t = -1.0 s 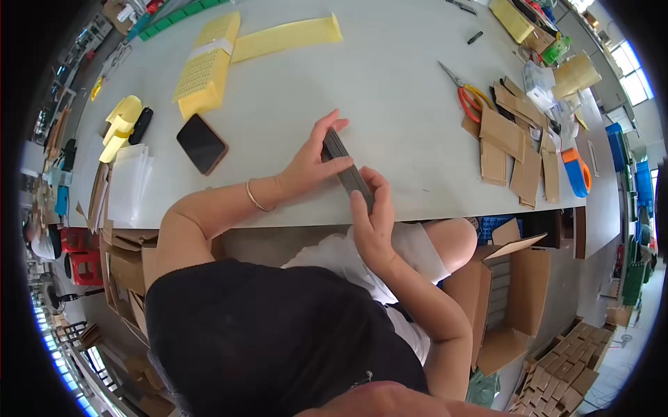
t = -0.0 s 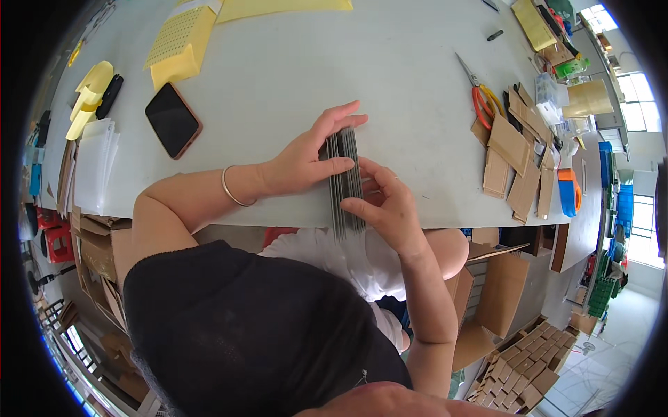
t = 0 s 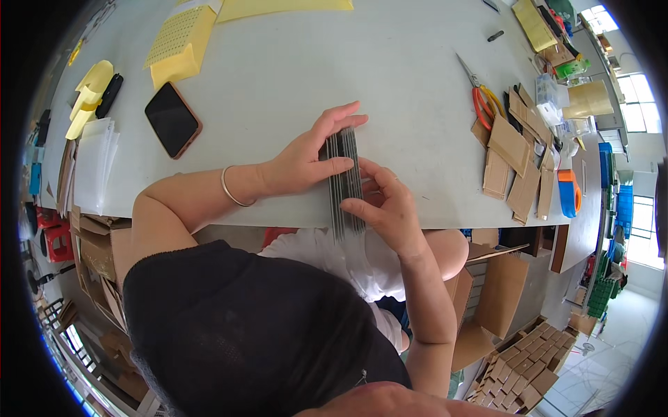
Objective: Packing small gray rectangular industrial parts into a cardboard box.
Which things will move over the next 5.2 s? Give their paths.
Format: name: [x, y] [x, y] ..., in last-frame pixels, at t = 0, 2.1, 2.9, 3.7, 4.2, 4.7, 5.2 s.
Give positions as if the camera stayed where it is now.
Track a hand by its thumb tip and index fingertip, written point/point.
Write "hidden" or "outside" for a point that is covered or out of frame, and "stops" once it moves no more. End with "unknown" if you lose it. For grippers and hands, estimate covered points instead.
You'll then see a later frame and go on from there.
stack of thin gray rectangular plates: [345, 181] [344, 181] [343, 181] [355, 179] [362, 187] [500, 319] [461, 329]
right hand: [342, 203]/[356, 162] [345, 201]/[358, 162] [343, 208]/[360, 164] [360, 219]/[391, 193] [376, 231]/[398, 212] [500, 336]/[506, 331] [472, 338]/[472, 343]

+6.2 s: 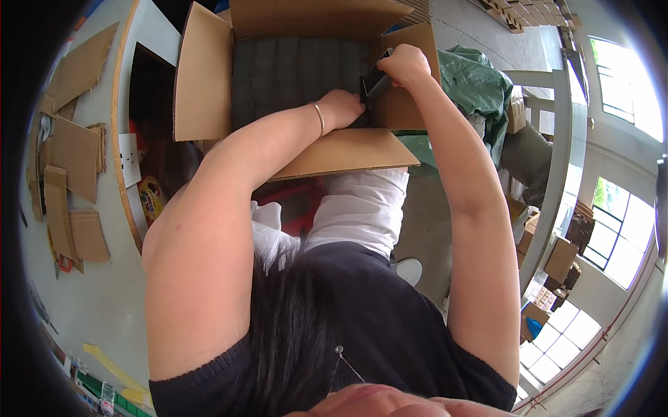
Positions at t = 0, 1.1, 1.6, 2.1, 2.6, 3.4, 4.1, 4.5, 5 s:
stack of thin gray rectangular plates: [376, 79] [372, 78] [372, 79] [373, 80] [365, 86] stops
left hand: [352, 112]/[354, 110] [353, 111]/[356, 110] [353, 111]/[357, 110] [351, 110]/[358, 110] [351, 110]/[357, 110] [351, 116]/[356, 114] [340, 85]/[344, 81] [359, 90]/[364, 84] [361, 90]/[370, 86]
right hand: [389, 65]/[392, 73] [383, 61]/[385, 69] [375, 63]/[386, 69] [374, 64]/[384, 73] [367, 77]/[374, 80] [370, 95]/[386, 93] [365, 99]/[379, 96] [364, 95]/[376, 91] [365, 104]/[375, 102]

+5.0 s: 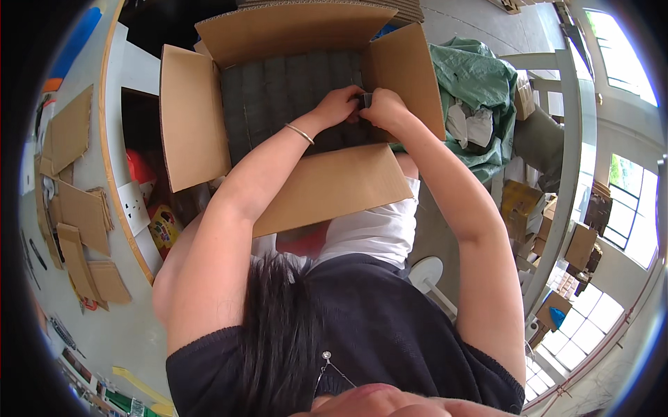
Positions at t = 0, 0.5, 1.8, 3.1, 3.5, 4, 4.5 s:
left hand: [358, 101]/[366, 96] [367, 93]/[369, 96] [360, 96]/[362, 106] [353, 104]/[341, 97] [351, 123]/[344, 95] [349, 114]/[346, 91] [348, 117]/[344, 91]
right hand: [363, 115]/[374, 112] [367, 102]/[375, 102] [372, 97]/[368, 91] [397, 159]/[408, 155] stops

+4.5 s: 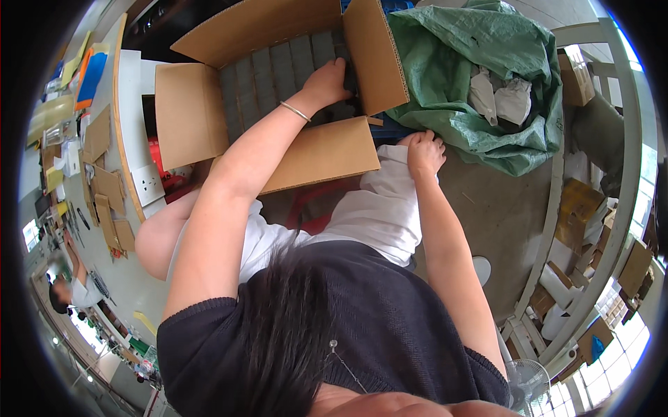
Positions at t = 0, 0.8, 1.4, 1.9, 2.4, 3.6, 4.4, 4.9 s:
left hand: [349, 96]/[343, 70] [348, 93]/[342, 77] [347, 89]/[341, 64] [346, 83]/[339, 60] [353, 91]/[349, 64] [343, 85]/[340, 74] [338, 118]/[337, 111] [328, 111]/[337, 105]

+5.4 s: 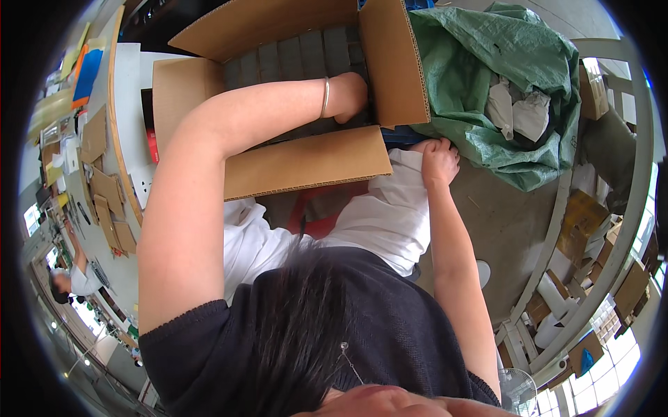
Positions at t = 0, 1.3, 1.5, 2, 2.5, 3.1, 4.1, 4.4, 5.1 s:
crumpled gray packing paper: [518, 112] [518, 112] [518, 112] [518, 112] [518, 112] [518, 112] [508, 107] [490, 164] [422, 97]
left hand: [338, 113]/[343, 109] [356, 115]/[370, 114] [361, 121]/[362, 120] [351, 127]/[359, 123] [348, 126]/[358, 120] [346, 126]/[358, 121] [354, 124]/[361, 121] [352, 124]/[360, 120] [357, 123]/[370, 114]
right hand: [435, 144]/[442, 143] [434, 142]/[440, 143] [437, 142]/[443, 144] [437, 143]/[444, 144] [436, 142]/[443, 141] [432, 151]/[440, 145] [517, 131]/[524, 130] [498, 223]/[513, 215] [374, 120]/[379, 115]

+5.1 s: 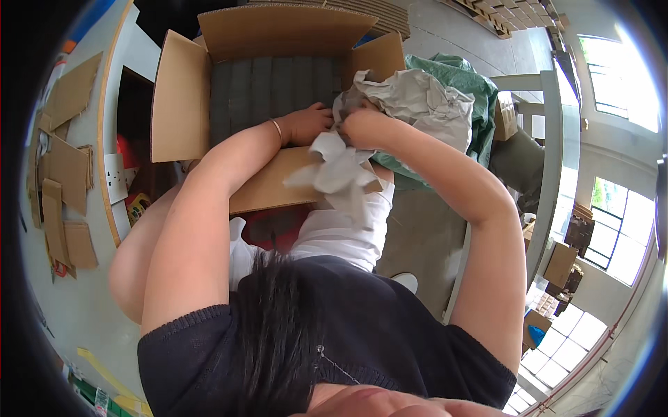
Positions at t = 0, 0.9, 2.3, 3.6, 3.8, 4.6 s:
crumpled gray packing paper: [388, 123] [385, 96] [371, 90] [362, 93] [360, 89] [356, 95]
left hand: [322, 143]/[334, 136] [330, 140]/[338, 133] [325, 141]/[335, 135] [325, 141]/[334, 138] [323, 140]/[335, 135] [326, 108]/[328, 100]
right hand: [347, 139]/[348, 136] [354, 145]/[354, 140] [398, 117]/[391, 90] [349, 139]/[349, 137] [344, 134]/[346, 135] [357, 142]/[353, 139]

